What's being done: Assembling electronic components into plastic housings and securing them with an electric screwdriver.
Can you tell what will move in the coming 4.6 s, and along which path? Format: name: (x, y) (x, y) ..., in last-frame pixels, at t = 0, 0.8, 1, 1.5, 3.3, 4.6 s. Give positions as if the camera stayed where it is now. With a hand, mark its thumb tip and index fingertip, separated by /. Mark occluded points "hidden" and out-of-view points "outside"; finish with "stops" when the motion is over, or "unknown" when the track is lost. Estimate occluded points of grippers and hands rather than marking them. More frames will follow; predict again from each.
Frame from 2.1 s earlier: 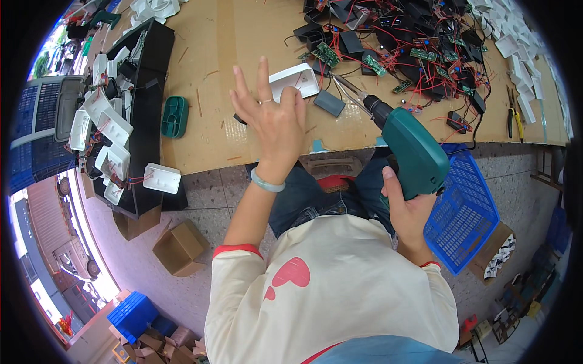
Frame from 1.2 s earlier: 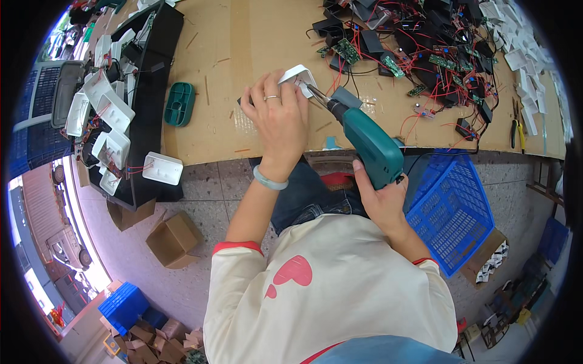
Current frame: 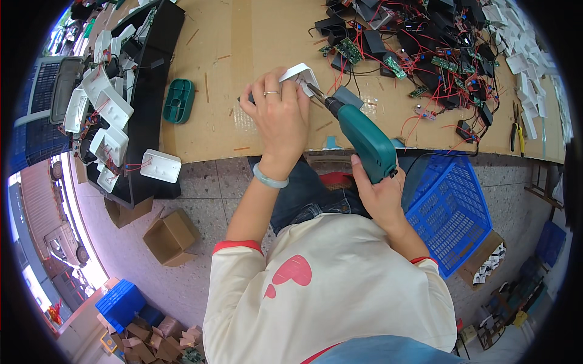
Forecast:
green soldering gun: (365, 140) (364, 138) (364, 138) (367, 139) (424, 151) (477, 152)
white plastic housing: (298, 79) (298, 80) (298, 80) (298, 80) (53, 124) hidden
right hand: (355, 160)/(362, 147) (354, 158)/(362, 145) (355, 158)/(361, 146) (357, 159)/(366, 147) (399, 169)/(401, 156) (449, 155)/(458, 140)

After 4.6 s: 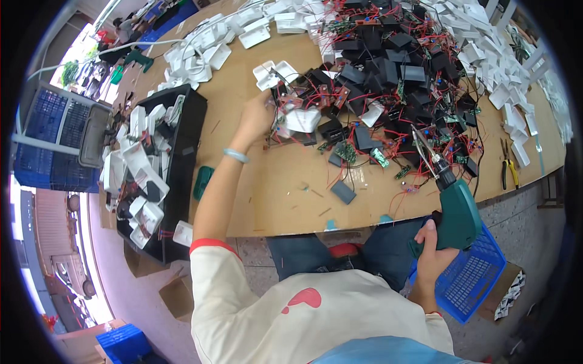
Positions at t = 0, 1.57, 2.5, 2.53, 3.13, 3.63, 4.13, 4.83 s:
green soldering gun: (457, 211) (448, 228) (422, 231) (417, 231) (395, 231) (383, 235) (382, 227) (384, 227)
white plastic housing: hidden (303, 178) (314, 176) (314, 176) (316, 173) (312, 181) (314, 181) (316, 178)
left hand: (271, 102)/(273, 91) (260, 189)/(267, 174) (308, 189)/(309, 185) (308, 187)/(308, 183) (314, 187)/(311, 182) (310, 193)/(307, 190) (312, 195)/(307, 190) (318, 191)/(315, 188)
right hand: (431, 221)/(439, 206) (419, 241)/(426, 224) (395, 249)/(403, 234) (392, 250)/(400, 234) (376, 249)/(382, 234) (367, 251)/(375, 240) (366, 245)/(372, 234) (369, 244)/(375, 233)

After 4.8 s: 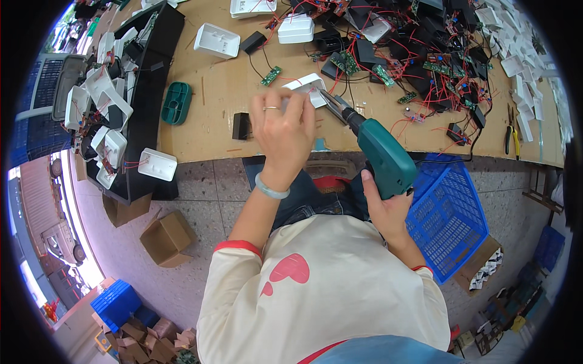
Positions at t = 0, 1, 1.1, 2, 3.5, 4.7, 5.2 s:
green soldering gun: (383, 155) (374, 147) (373, 147) (372, 151) (417, 178) (378, 155) (373, 152)
left hand: (307, 104)/(303, 99) (306, 99)/(304, 94) (306, 99)/(304, 95) (306, 98)/(304, 96) (320, 127)/(318, 124) (307, 105)/(300, 108) (307, 106)/(300, 108)
right hand: (365, 172)/(372, 160) (357, 166)/(363, 157) (357, 167)/(363, 159) (357, 169)/(365, 158) (388, 190)/(397, 176) (359, 171)/(367, 160) (358, 169)/(365, 159)

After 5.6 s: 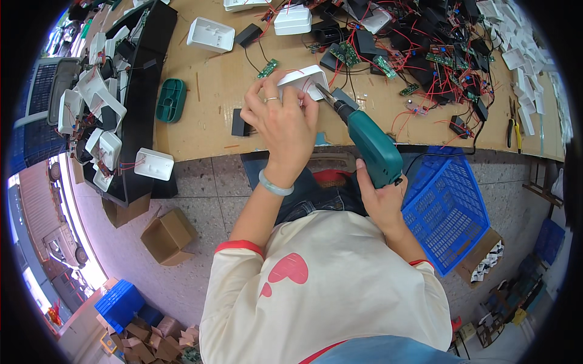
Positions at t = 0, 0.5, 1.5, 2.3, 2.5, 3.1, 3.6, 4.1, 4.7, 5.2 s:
green soldering gun: (373, 146) (375, 147) (374, 145) (375, 146) (382, 150) (425, 160) (433, 156) (431, 146) (439, 155) (443, 151)
white plastic housing: (303, 83) (305, 83) (304, 82) (304, 82) (304, 82) (301, 84) (127, 90) (66, 150) (70, 164) (70, 164)
white plastic housing: (210, 35) (210, 35) (210, 35) (210, 35) (210, 35) (210, 35) (210, 35) (210, 35) (207, 43) (310, 110)
black module with wires: (240, 123) (240, 123) (240, 123) (240, 123) (240, 123) (240, 123) (228, 112) hidden hidden hidden
left hand: (306, 99)/(299, 101) (307, 98)/(300, 99) (306, 97)/(299, 98) (307, 97)/(299, 98) (307, 98)/(300, 98) (304, 97)/(297, 93) (121, 106)/(126, 90) (64, 152)/(69, 151) (200, 44)/(190, 31) (297, 110)/(290, 94)
right hand: (358, 165)/(367, 152) (360, 167)/(368, 155) (358, 165)/(368, 152) (361, 166)/(372, 153) (365, 170)/(375, 156) (395, 175)/(400, 167) (406, 171)/(410, 158) (405, 163)/(410, 148) (412, 167)/(417, 157) (413, 163)/(416, 154)

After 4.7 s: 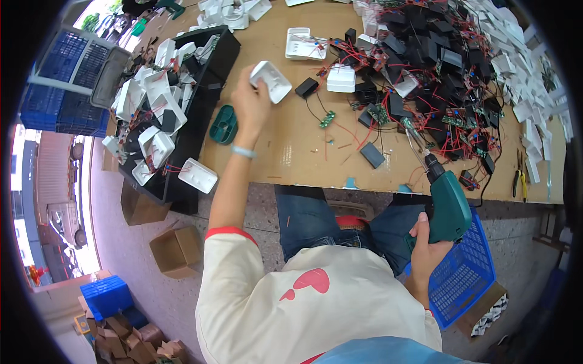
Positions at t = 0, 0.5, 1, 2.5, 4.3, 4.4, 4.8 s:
green soldering gun: (448, 204) (452, 200) (454, 201) (411, 215) (397, 204) (397, 204) (403, 210)
white plastic housing: (271, 81) (348, 157) (343, 149) (344, 146) stops
left hand: (263, 80)/(256, 66) (336, 155)/(333, 141) (329, 102)/(317, 90) (344, 160)/(343, 156) (344, 155)/(343, 152) stops
right hand: (424, 213)/(429, 205) (426, 209)/(429, 202) (427, 210)/(430, 201) (392, 227)/(400, 218) (383, 217)/(394, 205) (383, 217)/(394, 206) (387, 222)/(397, 210)

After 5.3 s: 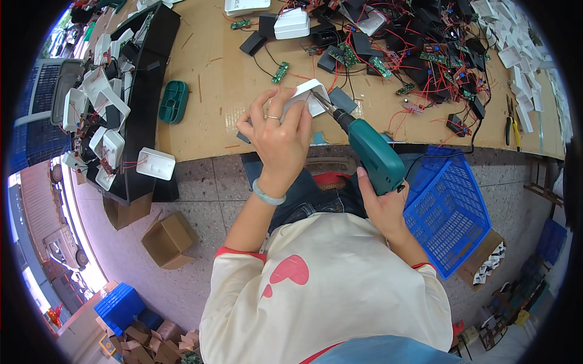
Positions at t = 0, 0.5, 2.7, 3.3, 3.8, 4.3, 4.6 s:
green soldering gun: (374, 154) (376, 155) (396, 171) (389, 167) (377, 155) stops
right hand: (359, 172)/(367, 157) (360, 172)/(369, 157) (372, 188)/(378, 176) (369, 183)/(375, 168) (360, 171)/(370, 158) stops

